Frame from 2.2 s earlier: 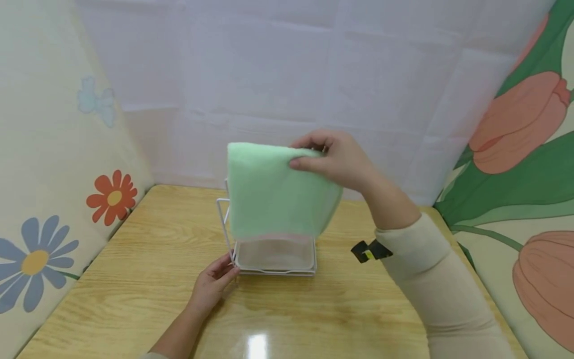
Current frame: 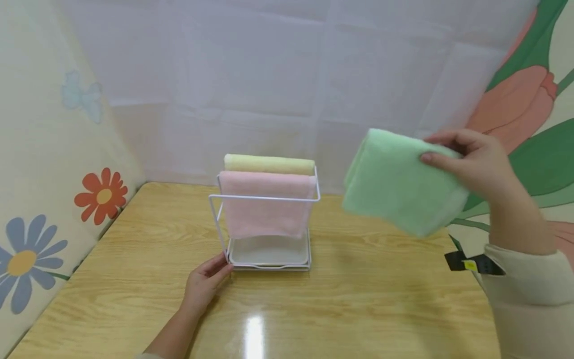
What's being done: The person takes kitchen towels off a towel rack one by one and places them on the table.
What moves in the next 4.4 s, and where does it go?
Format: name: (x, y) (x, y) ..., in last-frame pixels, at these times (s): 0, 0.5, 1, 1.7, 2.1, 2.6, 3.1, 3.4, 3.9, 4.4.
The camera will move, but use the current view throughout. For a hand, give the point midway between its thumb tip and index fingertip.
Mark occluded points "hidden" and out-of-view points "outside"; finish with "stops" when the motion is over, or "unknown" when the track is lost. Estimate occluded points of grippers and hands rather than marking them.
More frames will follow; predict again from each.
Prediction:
green towel: (404, 182) (395, 213) (381, 242) (362, 293) (360, 286) (359, 279) stops
right hand: (401, 151) (387, 187) (369, 218) (346, 265) (346, 251) (346, 242) (346, 244) (346, 245) (346, 246) (330, 264)

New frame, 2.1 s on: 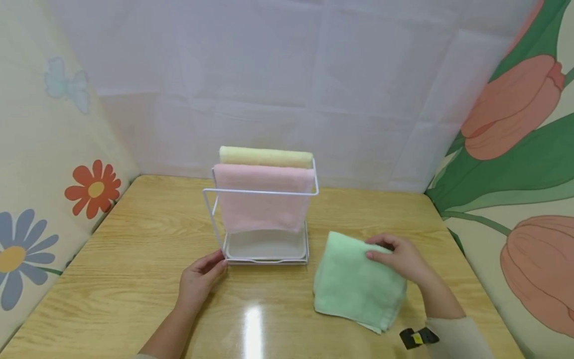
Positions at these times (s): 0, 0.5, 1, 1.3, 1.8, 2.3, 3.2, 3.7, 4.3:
green towel: (359, 281) (357, 274) (356, 275) (356, 276) (356, 275) (356, 273) (374, 259) (385, 255) (388, 251)
right hand: (345, 246) (344, 237) (344, 239) (344, 240) (345, 241) (328, 259) (342, 256) (348, 255) (337, 266)

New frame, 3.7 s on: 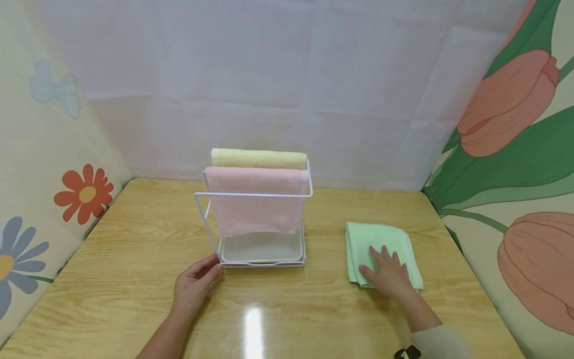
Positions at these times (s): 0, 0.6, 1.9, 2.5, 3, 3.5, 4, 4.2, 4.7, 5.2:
green towel: (382, 255) (385, 252) (405, 225) (409, 220) (413, 216) stops
right hand: (345, 256) (334, 267) (361, 242) unknown

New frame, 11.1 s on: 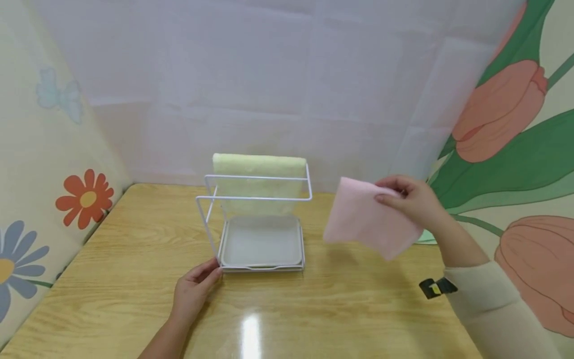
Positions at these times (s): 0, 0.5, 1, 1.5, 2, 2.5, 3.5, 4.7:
pink towel: (373, 216) (365, 246) (361, 271) (355, 277) (353, 273) (353, 271) (353, 269) (355, 254)
right hand: (356, 191) (346, 221) (342, 247) (333, 243) (333, 236) (335, 237) (322, 251) (313, 261)

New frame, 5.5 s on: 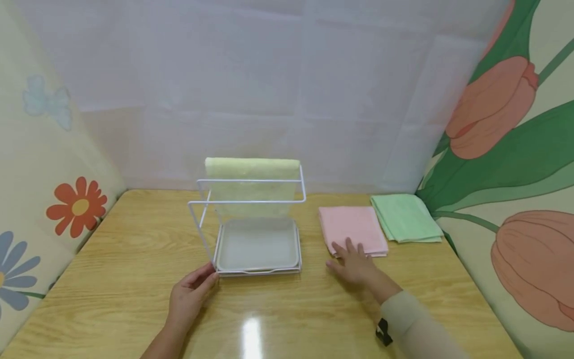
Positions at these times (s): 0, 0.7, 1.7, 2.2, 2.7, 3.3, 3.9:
pink towel: (352, 230) (353, 216) (338, 217) stops
right hand: (311, 250) (312, 234) (317, 218) (316, 188) (303, 162) (278, 150) (249, 150)

